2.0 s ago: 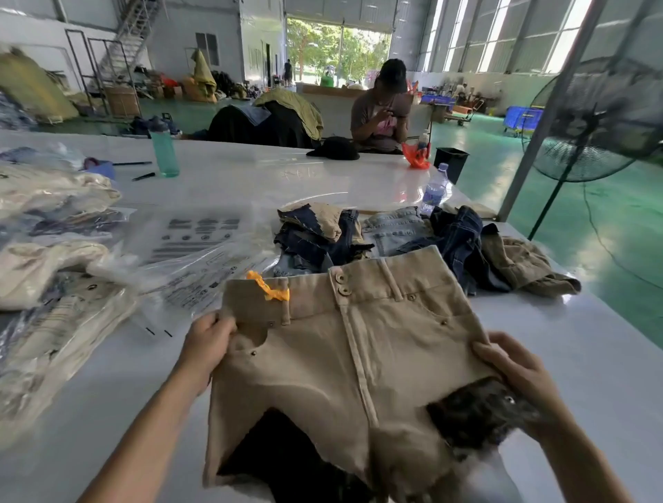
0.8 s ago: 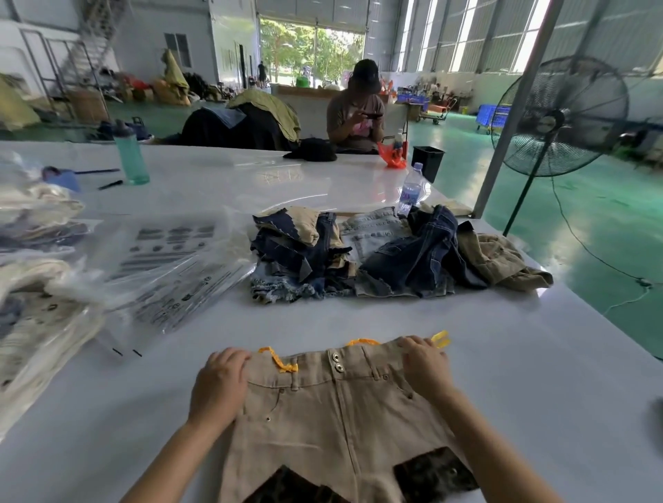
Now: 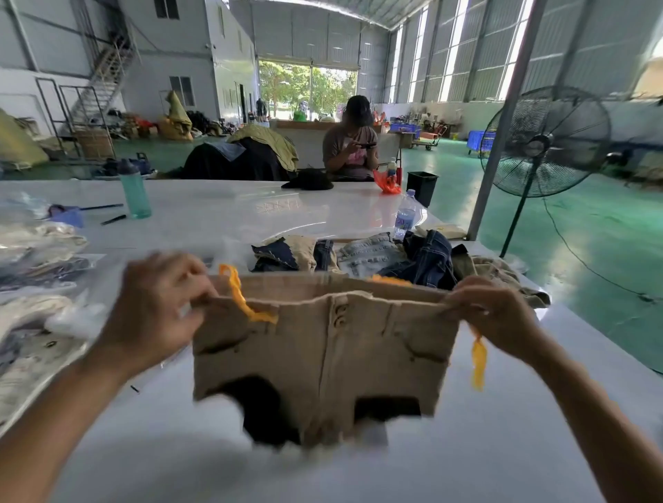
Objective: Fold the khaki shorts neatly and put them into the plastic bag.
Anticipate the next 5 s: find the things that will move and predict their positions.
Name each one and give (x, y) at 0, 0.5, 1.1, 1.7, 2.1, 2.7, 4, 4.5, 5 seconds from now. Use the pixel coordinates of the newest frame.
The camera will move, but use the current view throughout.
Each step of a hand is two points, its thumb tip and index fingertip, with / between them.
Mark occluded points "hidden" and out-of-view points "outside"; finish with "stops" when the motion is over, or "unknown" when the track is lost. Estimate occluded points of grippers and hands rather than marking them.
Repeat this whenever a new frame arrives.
khaki shorts with yellow ribbon: (326, 358) (290, 341) (346, 444) (356, 440) (318, 454) (310, 465) (364, 433) (371, 438) (370, 441)
left hand: (209, 298)/(206, 297) (168, 263)/(159, 246) (246, 377)/(241, 355) outside/(348, 490) (254, 452)/(224, 440) (236, 443)/(241, 452) (299, 418)/(284, 400) (333, 425)/(312, 383) (331, 425)/(320, 388)
right hand: (447, 308)/(441, 300) (459, 264)/(462, 266) (424, 343)/(443, 328) (462, 417)/(469, 422) outside outside/(268, 477) (332, 407)/(334, 379) (433, 361)/(452, 371) (404, 372)/(409, 354)

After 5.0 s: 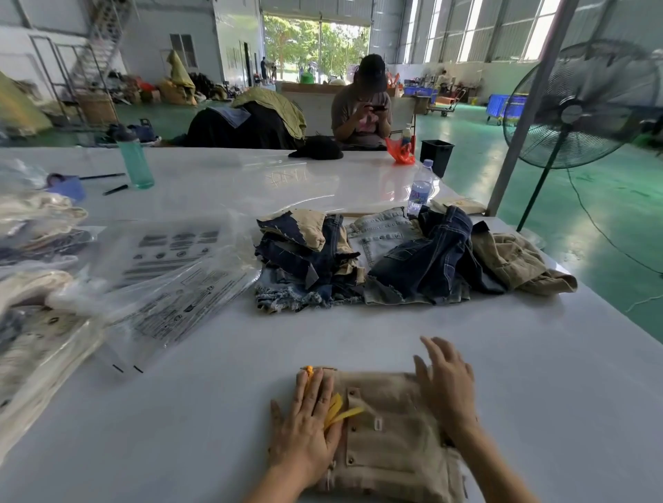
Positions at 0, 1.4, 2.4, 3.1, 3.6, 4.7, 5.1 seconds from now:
khaki shorts with yellow ribbon: (381, 434) (411, 441) (396, 421) stops
clear printed plastic bag: (181, 309) (244, 426) (308, 388) (298, 401) (110, 401) (169, 444) (167, 442)
clear printed plastic bag: hidden (216, 429) (191, 236) (189, 324) stops
left hand: (341, 415)/(329, 375) (315, 445)/(328, 425) (165, 268)/(166, 255) (243, 391)/(224, 417) (98, 315)/(75, 315) (175, 398)/(175, 412) (229, 395)/(256, 389)
right hand: (419, 362)/(425, 341) (371, 397)/(373, 372) (368, 406)/(369, 384) (377, 391)/(372, 378) (281, 380)/(276, 380) (318, 429)/(326, 434) (312, 379)/(307, 404)

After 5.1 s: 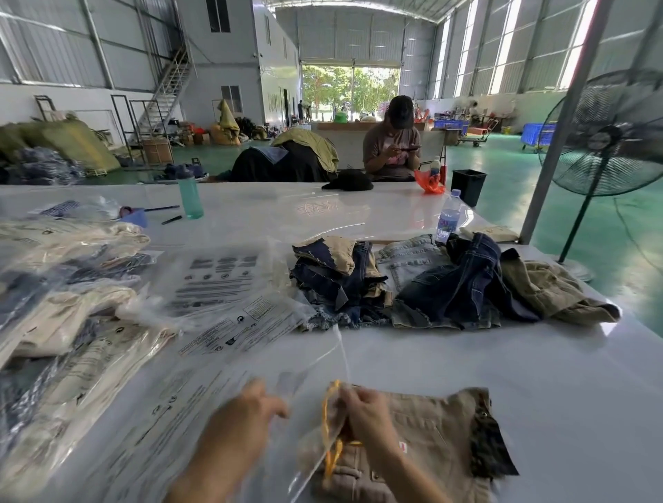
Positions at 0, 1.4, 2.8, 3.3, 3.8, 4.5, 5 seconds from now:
khaki shorts with yellow ribbon: (414, 446) (412, 466) hidden hidden (255, 448) (282, 436) (283, 442)
clear printed plastic bag: (212, 436) (206, 440) hidden (247, 439) (281, 438) (292, 442) (298, 443)
left hand: (267, 396)/(291, 394) (350, 447)/(329, 446) unknown
right hand: (341, 390)/(335, 412) (426, 491)/(400, 468) unknown

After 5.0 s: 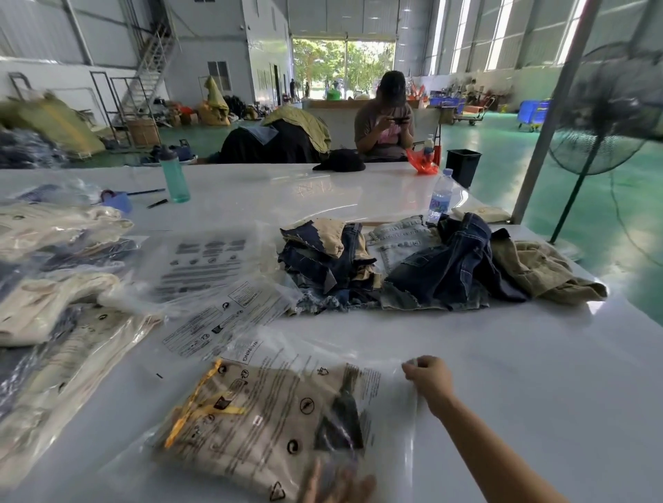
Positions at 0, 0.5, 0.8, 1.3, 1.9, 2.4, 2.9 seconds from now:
khaki shorts with yellow ribbon: (269, 425) (270, 415) (271, 414) (277, 415) (274, 409) (266, 417) (275, 456)
clear printed plastic bag: (285, 425) (291, 415) (290, 416) (297, 417) (298, 411) (271, 424) (275, 456)
right hand: (404, 369)/(408, 377) (404, 339)/(398, 343) (399, 349)/(395, 348) (407, 409)/(413, 421) (438, 446)/(448, 449) (337, 383)/(358, 355) (328, 439)/(344, 452)

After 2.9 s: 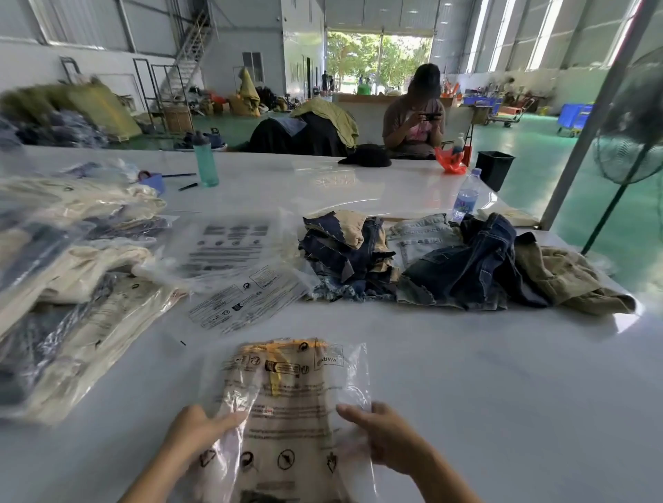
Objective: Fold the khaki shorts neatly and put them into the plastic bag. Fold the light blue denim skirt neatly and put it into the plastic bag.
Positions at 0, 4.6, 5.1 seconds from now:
right hand: (336, 414)/(350, 429) outside unknown

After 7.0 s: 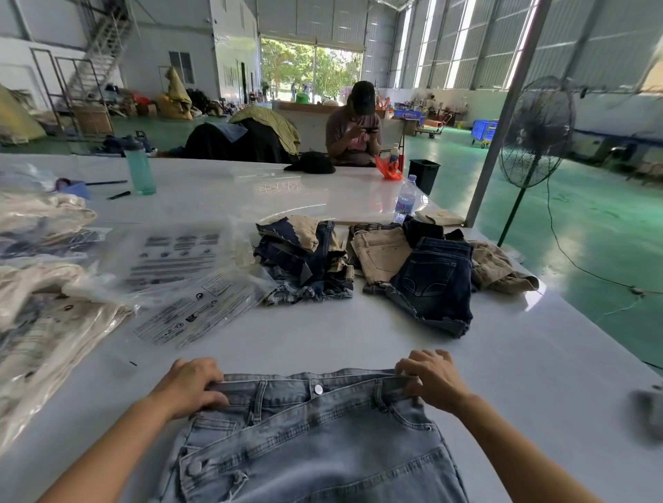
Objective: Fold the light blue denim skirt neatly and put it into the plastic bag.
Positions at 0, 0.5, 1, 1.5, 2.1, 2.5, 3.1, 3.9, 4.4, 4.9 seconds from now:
light blue denim skirt: (311, 446) (305, 426) (313, 222) (318, 360) (326, 418) (327, 434) (342, 435) (346, 419) (341, 430) (331, 439)
left hand: (235, 395)/(216, 390) (198, 365)/(166, 355) (148, 155)/(119, 153) (173, 193)/(165, 198) (285, 414)/(281, 404) (315, 479)/(307, 434) outside/(357, 445) (245, 420)/(209, 433) (238, 417)/(201, 425) (327, 454)/(326, 412)
right hand: (399, 385)/(395, 370) (419, 359)/(439, 358) (461, 172)/(496, 172) (475, 196)/(477, 194) (346, 404)/(349, 370) (419, 404)/(444, 414) (453, 415)/(470, 393) (288, 395)/(294, 379) (318, 426)/(313, 401) (467, 439)/(488, 450)

